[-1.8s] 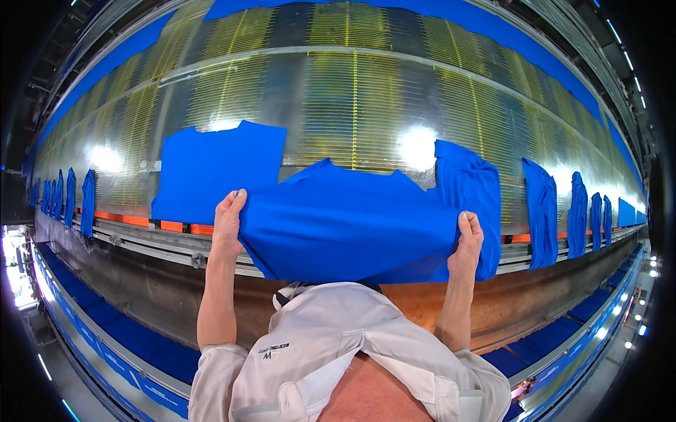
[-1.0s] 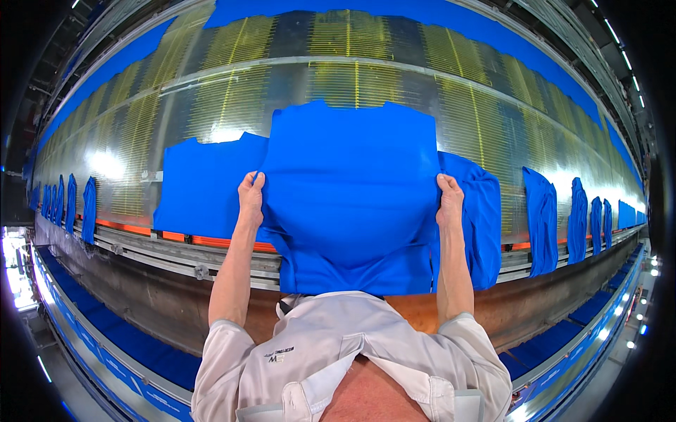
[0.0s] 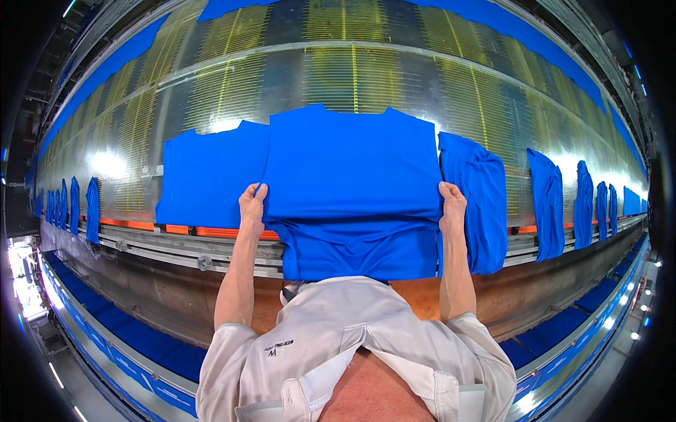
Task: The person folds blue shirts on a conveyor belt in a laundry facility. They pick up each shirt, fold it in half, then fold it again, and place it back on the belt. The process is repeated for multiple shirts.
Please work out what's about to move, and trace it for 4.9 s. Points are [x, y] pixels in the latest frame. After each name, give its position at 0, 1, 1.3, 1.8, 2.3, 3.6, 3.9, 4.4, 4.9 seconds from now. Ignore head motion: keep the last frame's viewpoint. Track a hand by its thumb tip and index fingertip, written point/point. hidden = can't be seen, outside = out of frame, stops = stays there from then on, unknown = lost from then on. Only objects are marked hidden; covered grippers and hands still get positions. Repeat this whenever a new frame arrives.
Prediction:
left hand: [265, 184]/[266, 185] [267, 197]/[267, 196] [267, 196]/[268, 195] [266, 198]/[267, 197] [267, 201]/[268, 199] [340, 165]/[331, 137] [317, 159]/[302, 133] [284, 174]/[261, 156] [280, 273]/[277, 273]
right hand: [442, 184]/[439, 183] [441, 193]/[438, 194] [440, 192]/[438, 192] [441, 196]/[439, 195] [442, 196]/[439, 195] [366, 159]/[372, 137] [394, 158]/[405, 138] [410, 180]/[418, 163] [425, 272]/[422, 276]

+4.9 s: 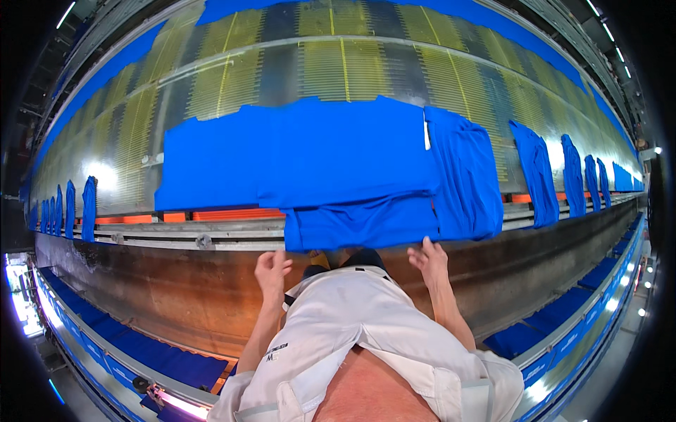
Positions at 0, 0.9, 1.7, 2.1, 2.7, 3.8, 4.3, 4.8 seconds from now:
blue shirt: [351, 171] [349, 167] [345, 157] [347, 158] [346, 159] [370, 148] stops
left hand: [280, 252]/[276, 254] [286, 214]/[283, 206] [305, 214]/[291, 215] [253, 206]/[247, 207] [256, 206]/[252, 205] [300, 201]/[297, 198] [445, 196]/[444, 201] [448, 183]/[444, 185]
right hand: [425, 241]/[423, 246] [400, 211]/[405, 199] [399, 215]/[406, 215] [436, 198]/[437, 200] [433, 199]/[436, 198] [481, 203]/[484, 200] [469, 188]/[473, 185] [508, 178]/[502, 176]

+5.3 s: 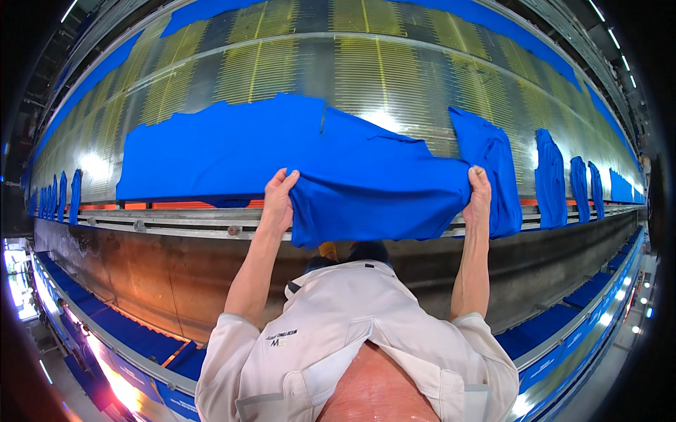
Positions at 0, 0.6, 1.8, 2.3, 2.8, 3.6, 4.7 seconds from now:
blue shirt: [375, 181] [386, 175] [394, 168] [400, 162] [388, 152] [383, 163] [383, 166]
left hand: [298, 173]/[297, 170] [316, 171]/[316, 173] [323, 165]/[321, 167] [295, 121]/[298, 127] [302, 129]/[302, 129] [300, 153]/[299, 154] [300, 162]/[299, 164]
right hand: [472, 170]/[469, 169] [447, 180]/[445, 179] [472, 172]/[468, 174] [483, 132]/[480, 134] [464, 130]/[462, 131] [459, 156]/[456, 157] [457, 162]/[454, 164]

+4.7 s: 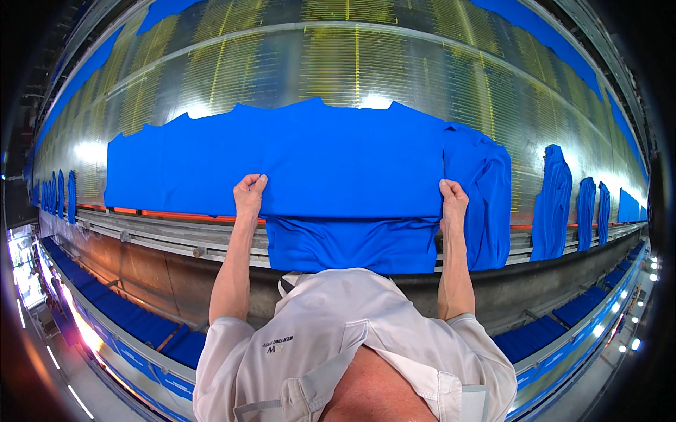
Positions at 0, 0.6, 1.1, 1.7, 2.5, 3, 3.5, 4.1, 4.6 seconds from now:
blue shirt: [353, 185] [353, 185] [353, 185] [353, 185] [350, 197] [347, 213] [354, 167] stops
left hand: [265, 177]/[264, 178] [311, 160]/[294, 133] [310, 147]/[294, 121] [277, 167]/[252, 146] [275, 265]/[274, 267] [237, 252]/[236, 246] [295, 226]/[280, 229] [295, 221]/[277, 221] [262, 210]/[257, 209]
right hand: [442, 181]/[440, 182] [398, 149]/[418, 127] [393, 144]/[406, 122] [414, 171]/[426, 155] [427, 278]/[428, 285] [451, 259]/[456, 251] [393, 231]/[404, 232] [401, 230]/[412, 227] [439, 219]/[442, 217]

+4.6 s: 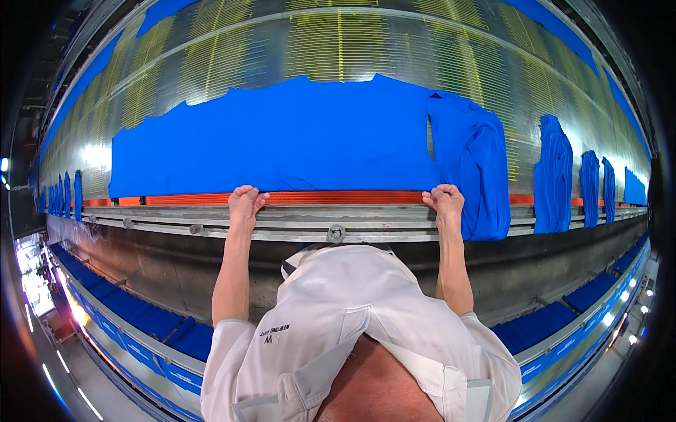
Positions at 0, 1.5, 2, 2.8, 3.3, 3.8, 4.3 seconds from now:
blue shirt: [342, 137] [360, 133] stops
blue shirt: [471, 164] [471, 164] [467, 172] [482, 194] [481, 180] [488, 178] [503, 179]
left hand: [256, 187]/[251, 186] [355, 193]/[352, 193] [442, 190]/[440, 189] [415, 193]/[410, 182] [419, 180]/[416, 179] [433, 167]/[429, 167] [419, 134]/[422, 140]
right hand: [433, 189]/[437, 187] [487, 188]/[492, 183] [501, 175]/[499, 175] [543, 159]/[538, 161] [517, 190]/[512, 187] [535, 176]/[531, 172] [559, 157]/[557, 160]

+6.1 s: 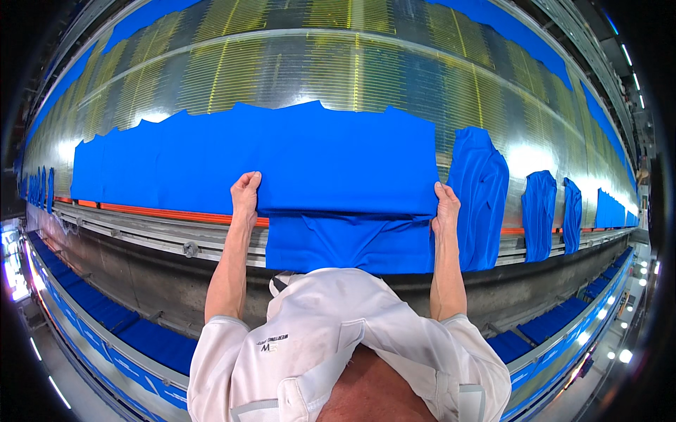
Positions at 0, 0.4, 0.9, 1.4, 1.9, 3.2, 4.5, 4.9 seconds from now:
blue shirt: [348, 185] [348, 186] [348, 186] [348, 187] [346, 187] [346, 187] [341, 192] [341, 167]
right hand: [437, 183]/[435, 184] [436, 186]/[434, 186] [436, 188]/[432, 188] [434, 189]/[433, 188] [361, 172]/[368, 145] [415, 222]/[413, 224] [429, 242]/[431, 228] [374, 233]/[389, 236]

